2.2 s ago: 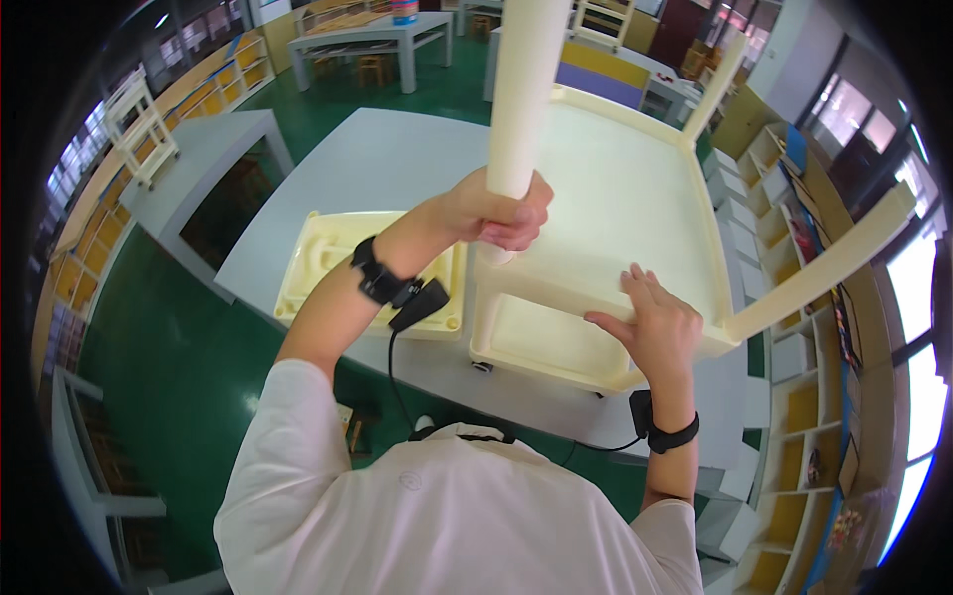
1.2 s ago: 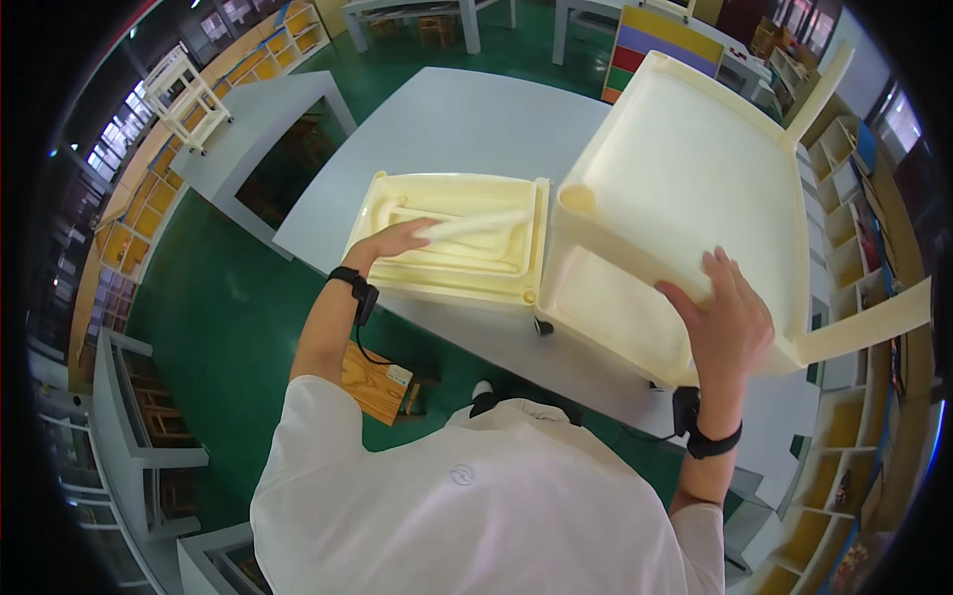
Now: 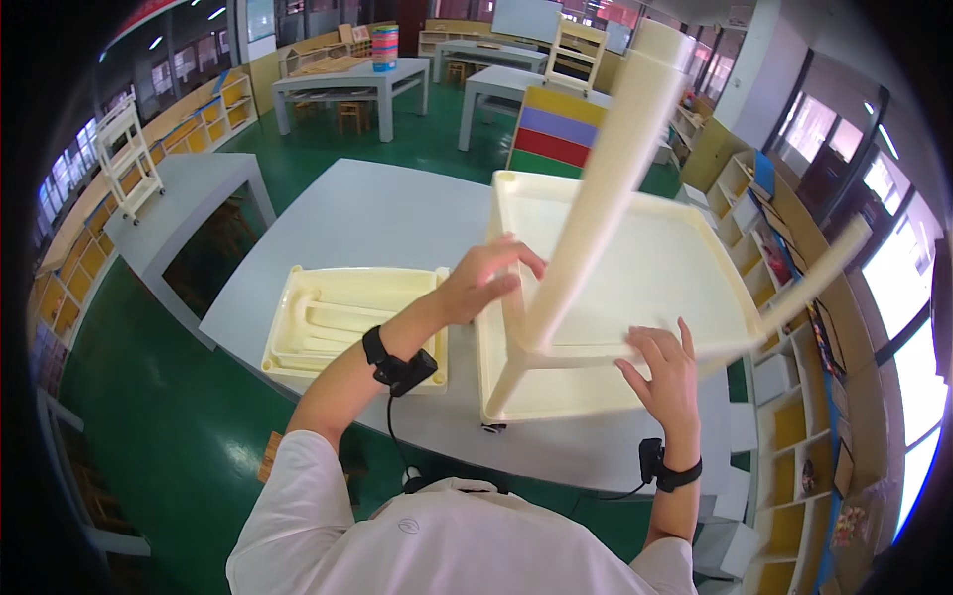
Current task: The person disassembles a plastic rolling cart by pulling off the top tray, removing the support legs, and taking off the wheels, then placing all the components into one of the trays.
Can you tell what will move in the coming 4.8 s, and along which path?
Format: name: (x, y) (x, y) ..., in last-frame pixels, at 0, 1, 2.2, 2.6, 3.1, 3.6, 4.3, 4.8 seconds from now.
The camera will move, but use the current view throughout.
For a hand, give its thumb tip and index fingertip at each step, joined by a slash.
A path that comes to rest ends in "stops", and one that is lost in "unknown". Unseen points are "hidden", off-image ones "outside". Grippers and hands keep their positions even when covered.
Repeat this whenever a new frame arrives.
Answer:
cream wheeled cart base: (573, 379) (541, 384) (563, 352) (559, 383) (531, 386) (531, 386) (531, 386) (539, 391)
cream cart shelf tray: (625, 271) (609, 286) (610, 260) (616, 272) (588, 276) stops
cream plastic support leg: (603, 193) (312, 102) hidden hidden hidden hidden hidden hidden
cream plastic support leg: (816, 280) (816, 352) (791, 305) (554, 221) (513, 226) (486, 209) (380, 337) (366, 341)
left hand: (530, 278)/(537, 276) (314, 54)/(337, 83) (552, 291)/(563, 248) (550, 265)/(547, 287) (524, 258)/(498, 274) (513, 234)/(494, 253) (356, 342)/(354, 325) (471, 328)/(502, 328)
right hand: (623, 363)/(636, 340) (589, 353)/(621, 313) (734, 360)/(710, 349) (614, 356)/(651, 334) (586, 354)/(637, 344) (577, 350)/(628, 338) (656, 357)/(667, 339) (711, 388)/(692, 364)

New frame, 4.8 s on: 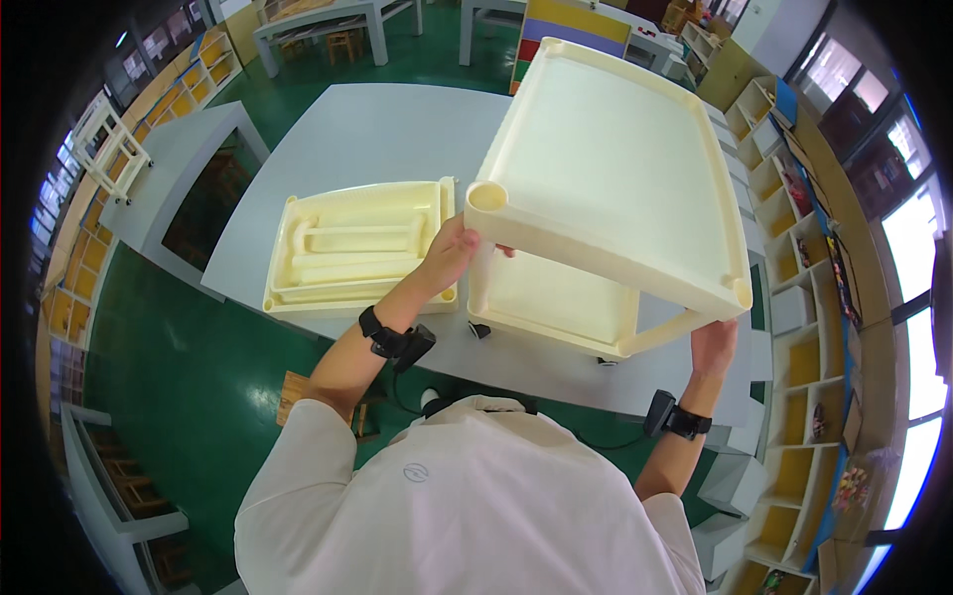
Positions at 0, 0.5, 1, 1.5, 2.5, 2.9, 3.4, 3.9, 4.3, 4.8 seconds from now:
cream wheeled cart base: (554, 302) (558, 299) (583, 296) (636, 286) (572, 300) (578, 300) (574, 305) (623, 295) (617, 301) (628, 294)
cream cart shelf tray: (614, 171) (624, 178) (652, 178) (700, 186) (648, 186) (647, 182) (657, 184) (730, 186) (721, 203) (687, 188)
left hand: (472, 232)/(509, 232) (450, 204)/(482, 233) (468, 175)/(502, 202) (559, 212)/(565, 225) (469, 199)/(497, 210) (458, 188)/(489, 205) (608, 274)/(628, 226) (663, 213)/(671, 155) (634, 237)/(645, 187) (517, 88)/(530, 83)
right hand: (741, 309)/(719, 280) (728, 324)/(703, 290) (742, 324)/(709, 306) (753, 350)/(752, 336) (714, 353)/(694, 318) (735, 351)/(696, 309) (737, 343)/(696, 323) (726, 319)/(686, 325) (701, 332)/(669, 328) (768, 333)/(770, 325)

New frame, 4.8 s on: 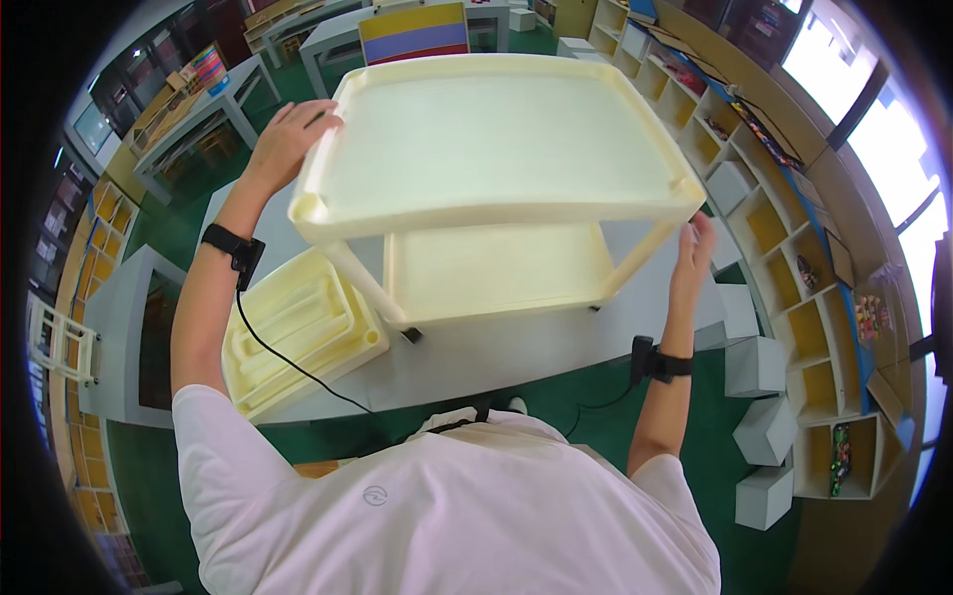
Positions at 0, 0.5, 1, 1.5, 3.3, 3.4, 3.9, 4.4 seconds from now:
cream wheeled cart base: (499, 271) (477, 284) (479, 292) (513, 342) (506, 269) (510, 267) (513, 289) (517, 284)
cream cart shelf tray: (494, 144) (477, 160) (498, 160) (515, 193) (541, 153) (546, 151) (548, 147) (538, 140)
cream plastic support leg: hidden hidden hidden hidden (392, 236) (397, 236) (424, 280) (459, 312)
left hand: (325, 138)/(334, 127) (300, 145)/(317, 125) (443, 197)/(467, 177) (388, 166)/(391, 159) (304, 172)/(314, 164) (324, 174)/(338, 169) (396, 236)/(439, 245) (440, 272)/(483, 279)
right hand: (685, 232)/(687, 222) (684, 269)/(646, 250) (651, 295)/(617, 279) (683, 247)/(672, 227) (763, 196)/(738, 192) (764, 195)/(740, 190) (763, 189)/(743, 180) (725, 140)/(718, 131)

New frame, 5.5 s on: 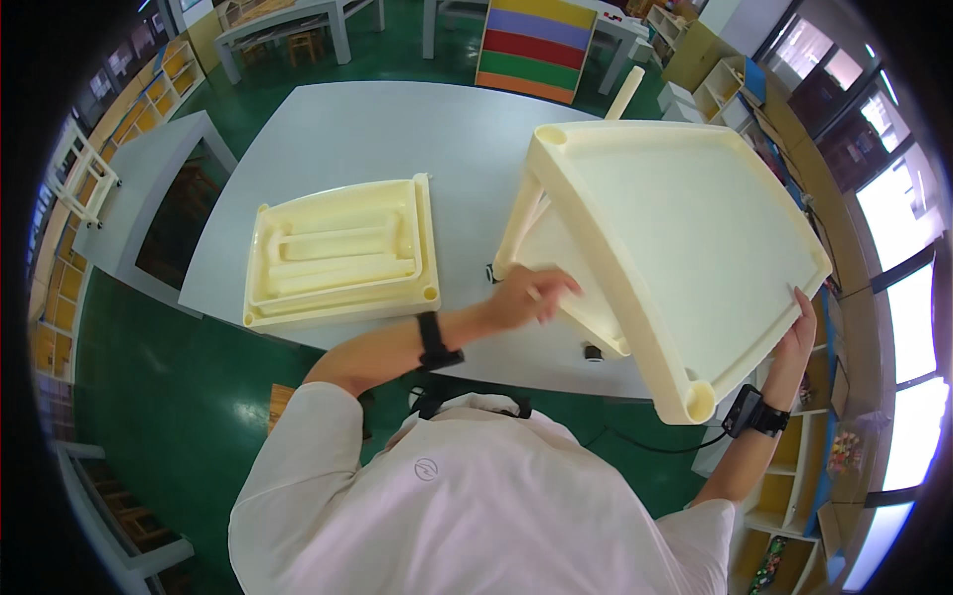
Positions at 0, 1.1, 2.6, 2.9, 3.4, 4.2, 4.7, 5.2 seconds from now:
cream wheeled cart base: (573, 275) (595, 289) (608, 215) (596, 199) stops
cream cart shelf tray: (692, 253) (717, 268) (799, 212) (732, 186) (537, 177) (503, 249) (459, 267) (436, 259)
cream tray stack holding cart parts: (343, 250) (343, 250) (343, 250) (343, 250) (343, 250) (296, 304) (285, 323) (276, 328)
cream plastic support leg: (518, 223) (540, 255) (623, 232) (615, 233) stops
cream plastic support leg: hidden (656, 353) (700, 261) stops
left hand: (561, 285)/(573, 285) (560, 209)/(584, 229) (654, 229)/(640, 221) (500, 266)/(499, 250) (351, 304)/(359, 314) (261, 353)/(271, 347) (245, 368)/(254, 370) (242, 374)/(250, 374)
right hand: (797, 289)/(787, 276) (812, 304)/(813, 285) (877, 354)/(887, 333) (863, 290)/(876, 280) (605, 144)/(616, 120) (567, 175)/(568, 171) (503, 224)/(510, 220) (336, 303)/(343, 307)

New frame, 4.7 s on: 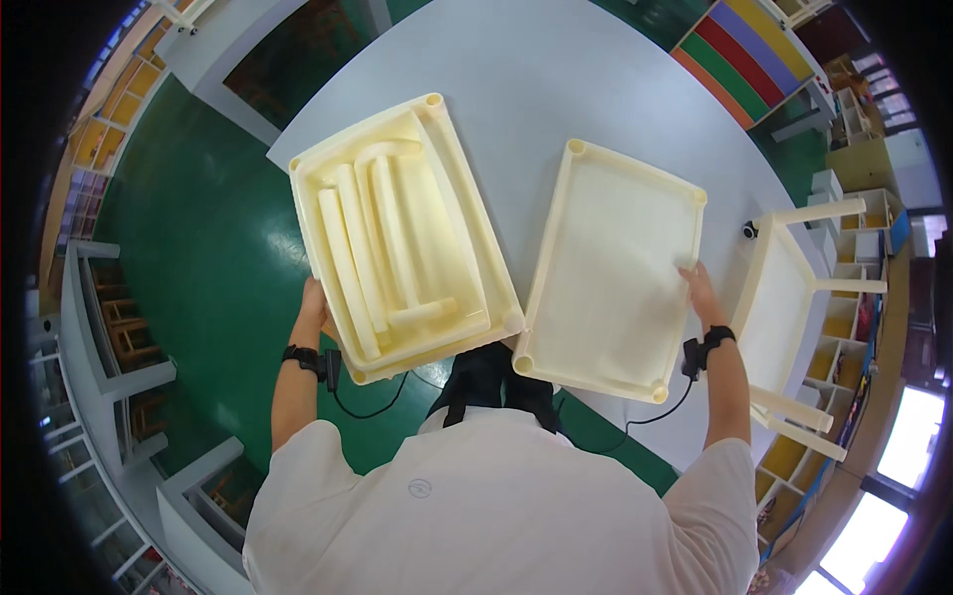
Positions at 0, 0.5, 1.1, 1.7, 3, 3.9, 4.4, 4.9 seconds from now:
cream wheeled cart base: (777, 320) (777, 320) (777, 320) (777, 320) (777, 320) (762, 330) (710, 341) (673, 291)
cream cart shelf tray: (614, 271) (611, 267) (611, 267) (597, 285) (492, 218) hidden hidden hidden
cream tray stack holding cart parts: (402, 238) (394, 246) (508, 245) (603, 280) (490, 205) (482, 196) stops
cream plastic support leg: (789, 408) (789, 408) (789, 408) (789, 408) (789, 408) (789, 408) (636, 393) (601, 318)
cream plastic support leg: (804, 437) (804, 437) (804, 437) (804, 437) (804, 437) (804, 437) (759, 486) (730, 443)
left hand: (330, 267)/(338, 269) (324, 272)/(332, 271) (406, 242)/(412, 233) (525, 246)/(520, 251) (411, 166)/(407, 158) (750, 402)/(767, 359) (634, 396)/(621, 398) (606, 357)/(590, 349)
right hand: (681, 266)/(684, 259) (479, 250)/(481, 253) (611, 272)/(599, 261) (655, 315)/(649, 302) (552, 285)/(556, 269) (706, 387)/(710, 371) (645, 425)/(670, 390) (616, 394)/(642, 357)

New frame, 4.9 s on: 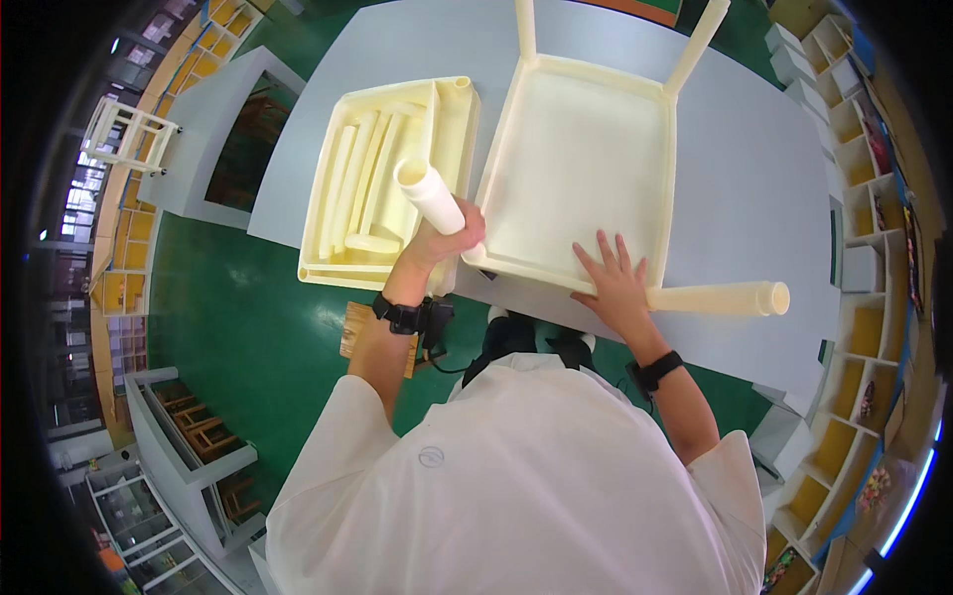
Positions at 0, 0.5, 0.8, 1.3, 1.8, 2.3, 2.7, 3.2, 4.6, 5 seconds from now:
cream wheeled cart base: (581, 176) (581, 176) (581, 176) (560, 181) (570, 186) (627, 219) (607, 214) stops
cream plastic support leg: (441, 208) (420, 195) (322, 170) (356, 187) hidden hidden hidden hidden hidden hidden
cream plastic support leg: (719, 299) (719, 299) (719, 299) (698, 280) (681, 306) (536, 297) (484, 221) (449, 202) (362, 170) (313, 201)
left hand: (483, 244)/(467, 244) (459, 228)/(445, 230) (334, 153)/(337, 165) (458, 187)/(465, 160) (682, 333)/(678, 312) (509, 305)/(542, 307) (450, 208)/(494, 221) (426, 164)/(459, 210) (354, 165)/(355, 140) (297, 198)/(274, 189)

